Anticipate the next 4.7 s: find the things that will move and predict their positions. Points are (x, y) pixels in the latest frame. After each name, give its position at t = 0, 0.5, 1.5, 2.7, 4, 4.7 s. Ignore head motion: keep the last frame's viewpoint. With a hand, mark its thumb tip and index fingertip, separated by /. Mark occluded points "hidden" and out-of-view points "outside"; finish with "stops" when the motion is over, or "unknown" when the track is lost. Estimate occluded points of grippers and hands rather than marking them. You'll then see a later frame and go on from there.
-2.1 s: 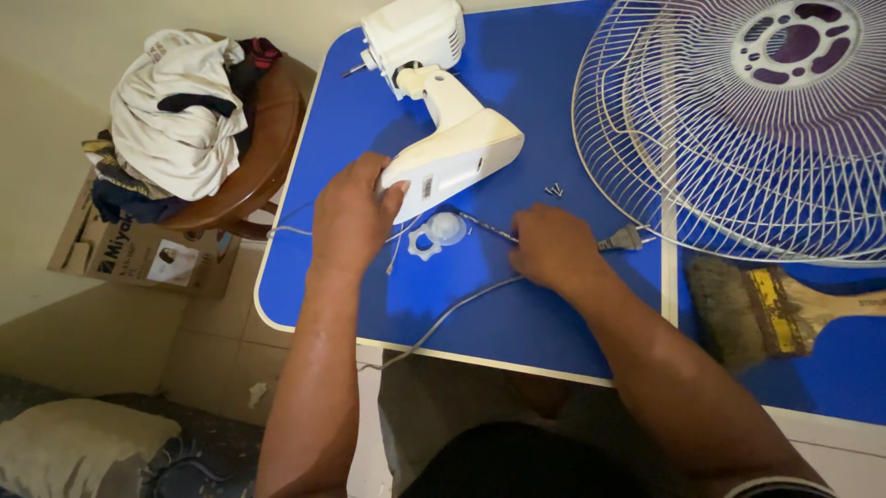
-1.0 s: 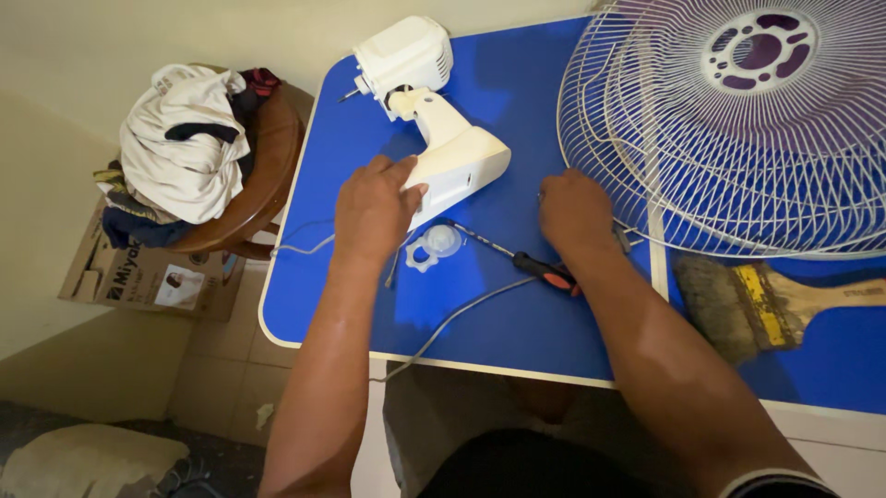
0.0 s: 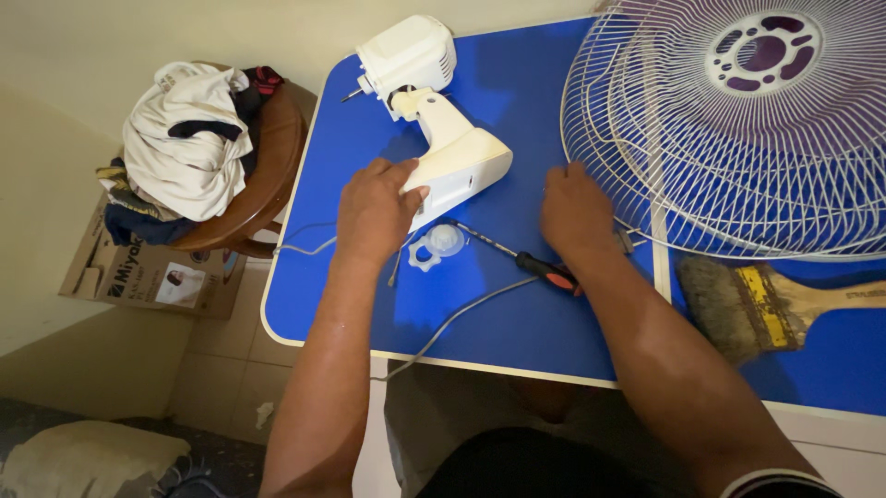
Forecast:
right hand: (549, 191)/(555, 184) (504, 195)/(503, 182) (459, 187)/(464, 182) (452, 188)/(454, 187) (457, 182)/(458, 190) (503, 273)/(507, 244)

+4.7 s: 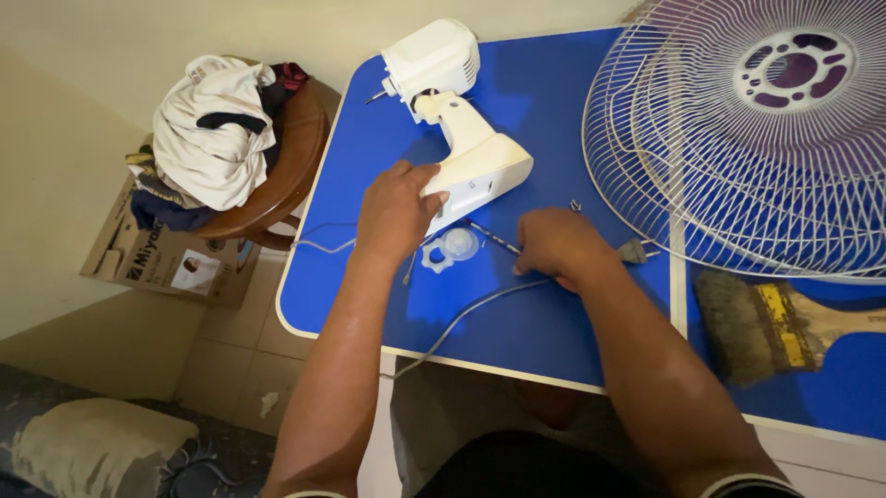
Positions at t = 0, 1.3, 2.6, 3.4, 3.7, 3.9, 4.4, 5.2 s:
left hand: (444, 197)/(437, 167) (445, 197)/(437, 165) (448, 196)/(438, 166) (466, 194)/(436, 173) stops
right hand: (520, 276)/(526, 246) (535, 256)/(538, 251) (528, 254)/(533, 251) (527, 255)/(530, 250) (529, 256)/(533, 251) (532, 254)/(536, 250) (532, 250)/(535, 246) (527, 246)/(529, 240)

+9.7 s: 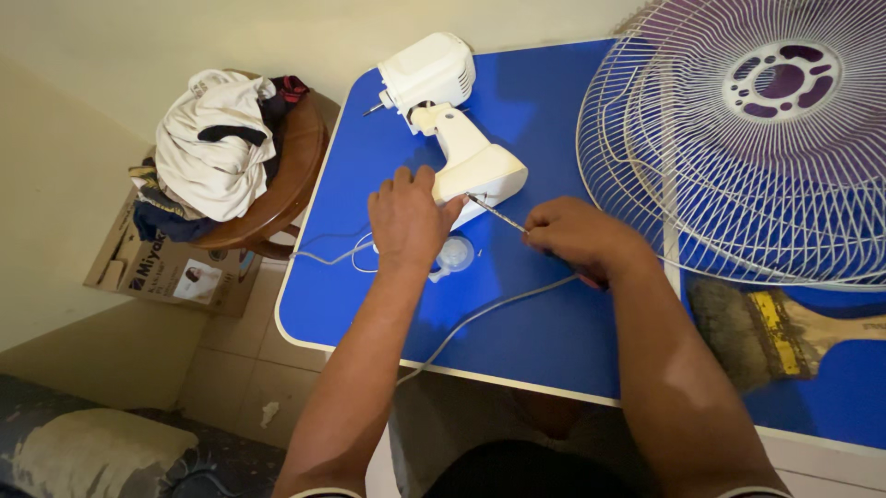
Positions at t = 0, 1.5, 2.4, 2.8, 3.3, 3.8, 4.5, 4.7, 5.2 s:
screwdriver with black and red handle: (537, 239) (523, 259) (521, 261) (518, 263) (520, 264) (520, 262) (525, 260) (522, 260) (518, 266)
left hand: (462, 204)/(431, 187) (441, 222)/(427, 188) stops
right hand: (529, 241)/(528, 245) (501, 244)/(502, 249) (489, 246)/(495, 245) (493, 245)/(496, 246) (509, 277)/(491, 242) (505, 269)/(491, 235) (516, 269)/(510, 240) (517, 264)/(511, 246) (513, 274)/(507, 256)

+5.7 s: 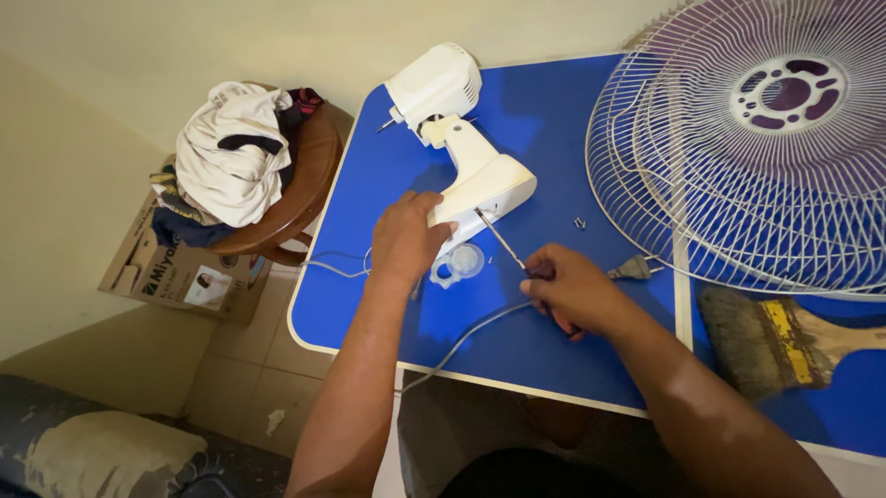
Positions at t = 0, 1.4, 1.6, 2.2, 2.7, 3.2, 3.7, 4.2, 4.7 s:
right hand: (524, 284)/(526, 269) (520, 277)/(519, 267) (516, 284)/(524, 274) (513, 285)/(516, 275) (512, 284)/(514, 280) (510, 282)/(512, 276) (510, 282)/(512, 279) stops

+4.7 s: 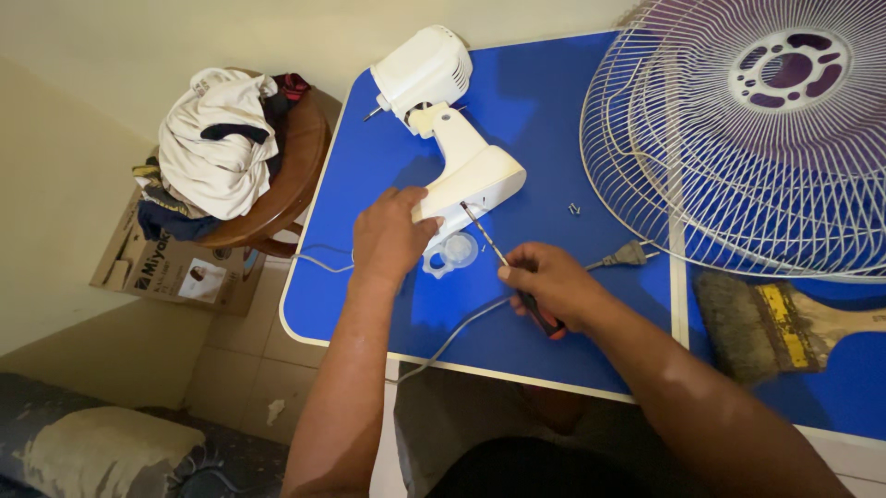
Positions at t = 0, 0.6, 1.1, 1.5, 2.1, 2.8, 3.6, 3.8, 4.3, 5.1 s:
screwdriver with black and red handle: (511, 270) (513, 266) (513, 268) (535, 276) stops
small metal screw: (572, 210) (572, 210) (572, 210) (572, 210) (572, 210) hidden hidden hidden hidden (509, 187)
left hand: (438, 224)/(424, 192) (439, 222)/(423, 192) (438, 224)/(424, 193) (440, 223)/(425, 192) (443, 222)/(427, 192) (449, 218)/(428, 197) (442, 222)/(438, 189) (434, 224)/(429, 192) (455, 219)/(429, 187) (450, 219)/(436, 183)
right hand: (500, 272)/(502, 272) (503, 266)/(501, 268) (501, 268)/(501, 270) (528, 281)/(534, 277) (525, 281)/(538, 268) (566, 215)/(570, 211) (575, 210)/(575, 204) (575, 209)/(578, 201) (548, 206)/(551, 195) (510, 194)/(516, 180)

